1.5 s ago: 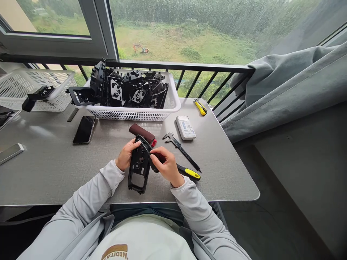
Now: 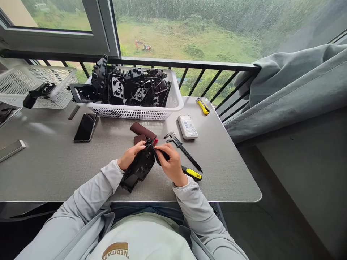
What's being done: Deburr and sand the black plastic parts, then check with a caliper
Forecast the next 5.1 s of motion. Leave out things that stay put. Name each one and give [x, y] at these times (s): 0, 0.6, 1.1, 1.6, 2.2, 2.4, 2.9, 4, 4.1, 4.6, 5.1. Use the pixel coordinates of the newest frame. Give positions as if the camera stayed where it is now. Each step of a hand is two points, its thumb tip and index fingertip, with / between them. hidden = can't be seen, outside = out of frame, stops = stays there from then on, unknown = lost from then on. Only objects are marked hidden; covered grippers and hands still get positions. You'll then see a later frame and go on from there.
black plastic frame part: [138, 167] [136, 169] [136, 172] [135, 174] [137, 172] [137, 170] [137, 168] [137, 164] [137, 164] [137, 155] [136, 155]
small black deburring tool: [160, 156] [159, 157] [158, 155] [157, 159] [161, 155] [164, 153] [154, 164] [147, 169] [147, 170] [149, 169] [151, 169]
left hand: [147, 147]/[150, 147] [148, 161]/[151, 149] [149, 166]/[154, 153] [150, 168]/[155, 156] [149, 167]/[154, 155] [149, 162]/[153, 150] [151, 146]/[148, 150] [147, 139]/[143, 147] [147, 139]/[143, 146] [133, 133]/[136, 138] [130, 131]/[134, 137]
right hand: [157, 151]/[152, 150] [155, 152]/[149, 151] [155, 151]/[149, 149] [154, 152]/[148, 152] [159, 148]/[155, 148] [161, 147]/[158, 146] [147, 158]/[142, 159] [143, 165]/[136, 165] [141, 168]/[135, 168] [136, 177]/[127, 176] [141, 168]/[134, 170]

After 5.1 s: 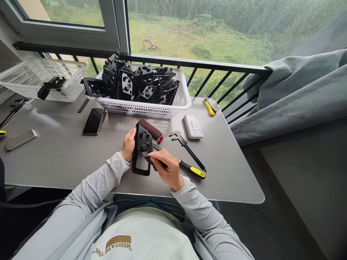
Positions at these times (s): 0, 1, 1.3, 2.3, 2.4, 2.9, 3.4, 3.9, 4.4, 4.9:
black plastic frame part: [142, 149] [143, 149] [141, 147] [141, 147] [141, 147] [141, 147] [141, 148] [143, 154] [143, 155] [145, 158]
small black deburring tool: [157, 163] [155, 164] [151, 165] [147, 169] [148, 168] [160, 159] [170, 157] [173, 132] stops
black caliper: [188, 148] [188, 148] [188, 148] [188, 148] [188, 148] [188, 148] [188, 148] [186, 144] [193, 137] [171, 144]
right hand: [148, 162]/[142, 162] [148, 160]/[143, 160] [146, 159]/[141, 160] [144, 166]/[140, 166] [145, 165]/[140, 165] [155, 151]/[155, 150] [165, 150]/[160, 148] [185, 146]/[184, 143] [190, 137]/[189, 129] [164, 145]/[162, 135]

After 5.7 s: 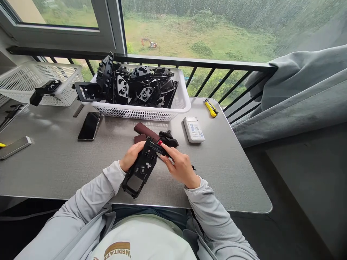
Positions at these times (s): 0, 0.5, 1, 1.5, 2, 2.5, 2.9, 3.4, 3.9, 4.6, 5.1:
black plastic frame part: [140, 168] [140, 168] [145, 161] [148, 139] [149, 152] [146, 140] [143, 138] [141, 138] [138, 142] [136, 147] [136, 149]
black caliper: [167, 153] [167, 154] [177, 146] [172, 152] [168, 157] [175, 151] [175, 151] [175, 153] [174, 151] stops
left hand: [149, 142]/[153, 146] [149, 142]/[154, 146] [143, 137]/[145, 139] [138, 138]/[136, 133] [145, 143]/[151, 145] [148, 153]/[149, 142] [150, 156]/[150, 144] [150, 157]/[150, 144] [147, 149]/[148, 143] [153, 152]/[155, 148] [153, 153]/[154, 152]
right hand: [161, 156]/[159, 144] [161, 157]/[159, 145] [175, 147]/[173, 139] [167, 155]/[165, 146] [160, 155]/[159, 147] [169, 149]/[169, 141] [169, 150]/[169, 141] [169, 151]/[168, 141] [168, 149]/[168, 140] [167, 150]/[167, 142] [166, 150]/[165, 141]

